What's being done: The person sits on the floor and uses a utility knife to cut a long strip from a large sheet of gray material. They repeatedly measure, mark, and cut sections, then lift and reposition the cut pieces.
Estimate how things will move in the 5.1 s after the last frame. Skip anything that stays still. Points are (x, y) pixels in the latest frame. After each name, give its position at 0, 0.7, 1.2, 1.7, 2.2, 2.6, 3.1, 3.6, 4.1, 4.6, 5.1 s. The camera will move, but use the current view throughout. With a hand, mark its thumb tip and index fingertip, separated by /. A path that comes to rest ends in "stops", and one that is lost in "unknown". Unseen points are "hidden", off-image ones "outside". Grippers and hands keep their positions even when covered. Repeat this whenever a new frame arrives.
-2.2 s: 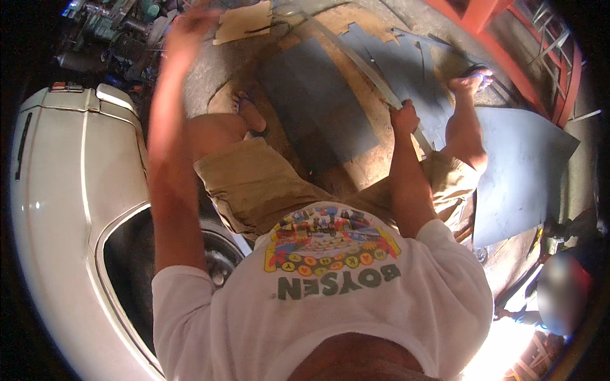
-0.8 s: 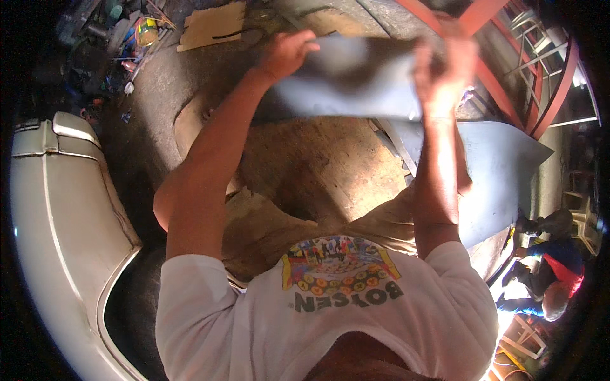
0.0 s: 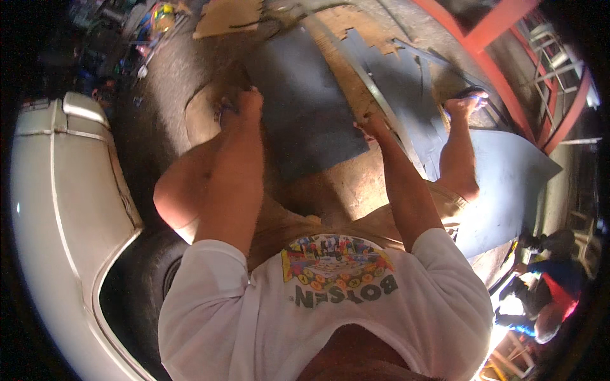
rectangular gray sheet: (303, 103) (315, 106) stops
long metal ruler: (374, 90) (374, 90) (374, 90) (374, 90) (384, 96) (372, 79) (360, 70) (353, 56) stops
narrow gray strip: hidden hidden hidden hidden hidden hidden hidden (381, 74) (336, 87) (333, 88) (339, 109)
left hand: (253, 88)/(245, 94) (293, 162)/(289, 165) (296, 168)/(288, 169) (245, 35)/(221, 34) outside (279, 46)/(271, 31) (295, 77)/(287, 68) (309, 100)/(302, 92) (324, 69)/(330, 71) (325, 64)/(314, 49) (326, 109)/(322, 87)
right hand: (354, 124)/(364, 117) (379, 144)/(379, 136) (381, 149)/(382, 146) (388, 138)/(390, 135) (403, 140)/(407, 136) (402, 128)/(408, 122) (400, 121)/(408, 122) (404, 104)/(407, 99) (351, 102)/(354, 93) (352, 140)/(363, 114) (355, 169)/(367, 156)

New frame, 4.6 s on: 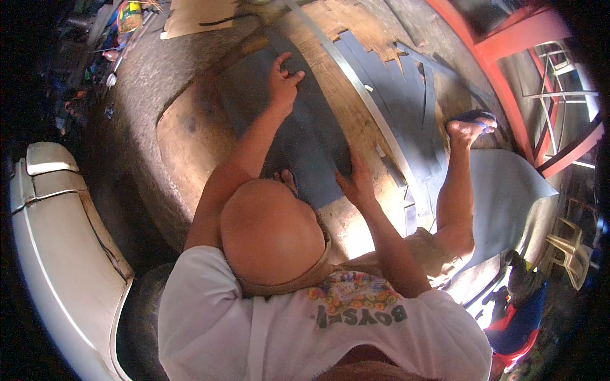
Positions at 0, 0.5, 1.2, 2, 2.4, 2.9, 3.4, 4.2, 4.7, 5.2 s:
narrow gray strip: (315, 110) (321, 124) (322, 124) (326, 131) (321, 118) (323, 119) (330, 133) (329, 133) (324, 120) (321, 118)
left hand: (305, 77)/(290, 57) (306, 122)/(300, 95) (277, 75)/(291, 49) (312, 85)/(291, 68) stops
right hand: (336, 173)/(350, 142) (340, 193)/(352, 178) (349, 192)/(364, 179) (352, 191)/(364, 182) stops

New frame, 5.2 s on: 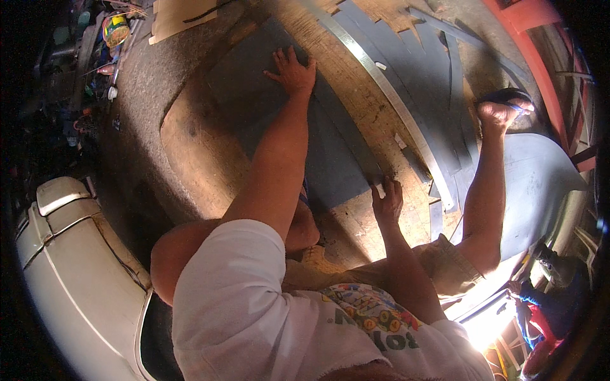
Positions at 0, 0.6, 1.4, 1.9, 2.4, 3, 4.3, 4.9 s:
narrow gray strip: (332, 105) (332, 105) (338, 117) (338, 118) (338, 118) (330, 107) (352, 120) (352, 120)
small white chalk piece: (380, 66) (380, 66) (380, 66) (380, 66) (380, 66) (380, 66) hidden (370, 177)
left hand: (312, 57)/(288, 47) (313, 58)/(291, 47) (309, 57)/(288, 45) (310, 55)/(287, 43) (309, 54)/(286, 42) (310, 59)/(287, 48) (357, 148)/(334, 106) (357, 146)/(335, 106)
right hand: (375, 188)/(387, 176) (375, 189)/(385, 179) (373, 188)/(385, 177) (373, 187)/(387, 177) (373, 186)/(386, 176) (374, 187)/(385, 178) (393, 74)/(399, 69) (371, 182)/(371, 177)

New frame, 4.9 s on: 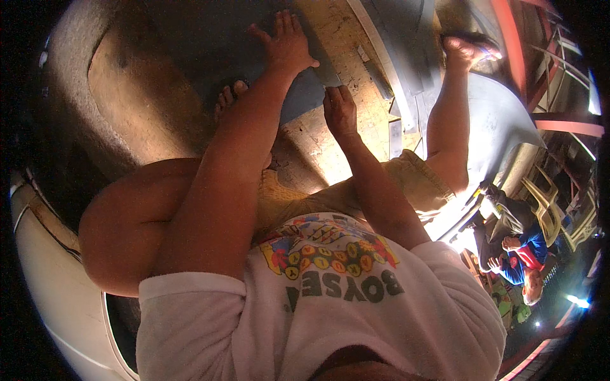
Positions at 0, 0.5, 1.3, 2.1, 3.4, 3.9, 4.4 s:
long metal ruler: (376, 46) (376, 46) (376, 46) (376, 46) (376, 46) (376, 46) (408, 53)
narrow gray strip: (310, 43) (310, 43) (310, 43) (310, 43) outside (426, 6) (429, 5)
small white chalk piece: (331, 88) (329, 85) (345, 63) hidden (384, 3) hidden hidden
right hand: (329, 96)/(329, 90) (327, 94)/(329, 88) (346, 70)/(346, 63) outside (322, 68)/(342, 55) (395, 34)/(417, 24) (376, 67)/(388, 58)

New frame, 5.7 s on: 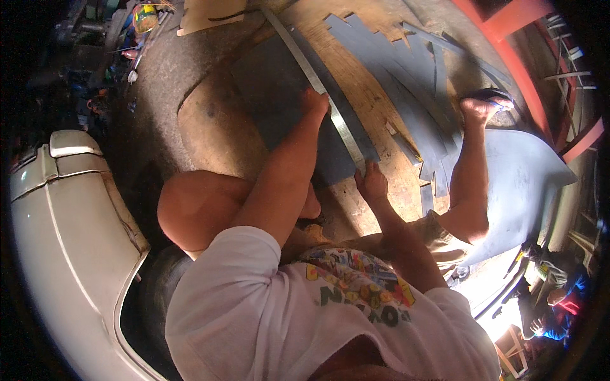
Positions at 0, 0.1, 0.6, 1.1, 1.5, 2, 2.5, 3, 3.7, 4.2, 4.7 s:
long metal ruler: (321, 92) (325, 97) (324, 101) (326, 114) (334, 119) (327, 107) (327, 105) (327, 106) (331, 120) (330, 120) (330, 105)
left hand: (326, 93)/(308, 82) (326, 88)/(303, 75) (314, 75)/(298, 62) (310, 72)/(295, 59) unknown
right hand: (355, 172)/(367, 162) (360, 178)/(371, 166) (364, 183)/(372, 174) stops

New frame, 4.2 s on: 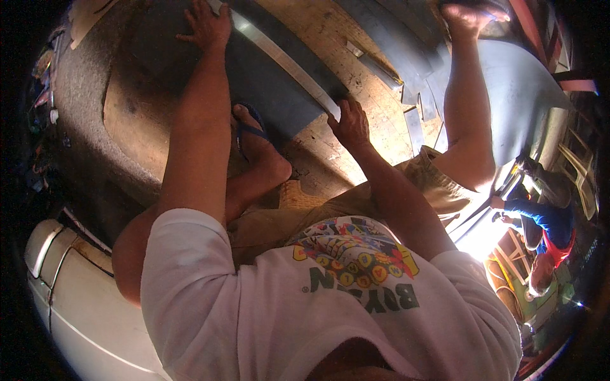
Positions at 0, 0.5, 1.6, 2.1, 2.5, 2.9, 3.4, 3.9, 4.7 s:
long metal ruler: (270, 50) (259, 33) (269, 45) (267, 45) (257, 36) (267, 46) (268, 45) (265, 44) (264, 40)
utility knife: (376, 69) (376, 69) (376, 69) (376, 69) (376, 69) (376, 69) (376, 69) (368, 58) (383, 52)
right hand: (331, 116)/(340, 104) (333, 114)/(342, 104) (330, 117)/(340, 103) (332, 115)/(340, 101) (333, 117)/(341, 103) (330, 117)/(339, 101) (331, 116)/(340, 102) (372, 71)/(387, 56) (380, 62)/(389, 53)

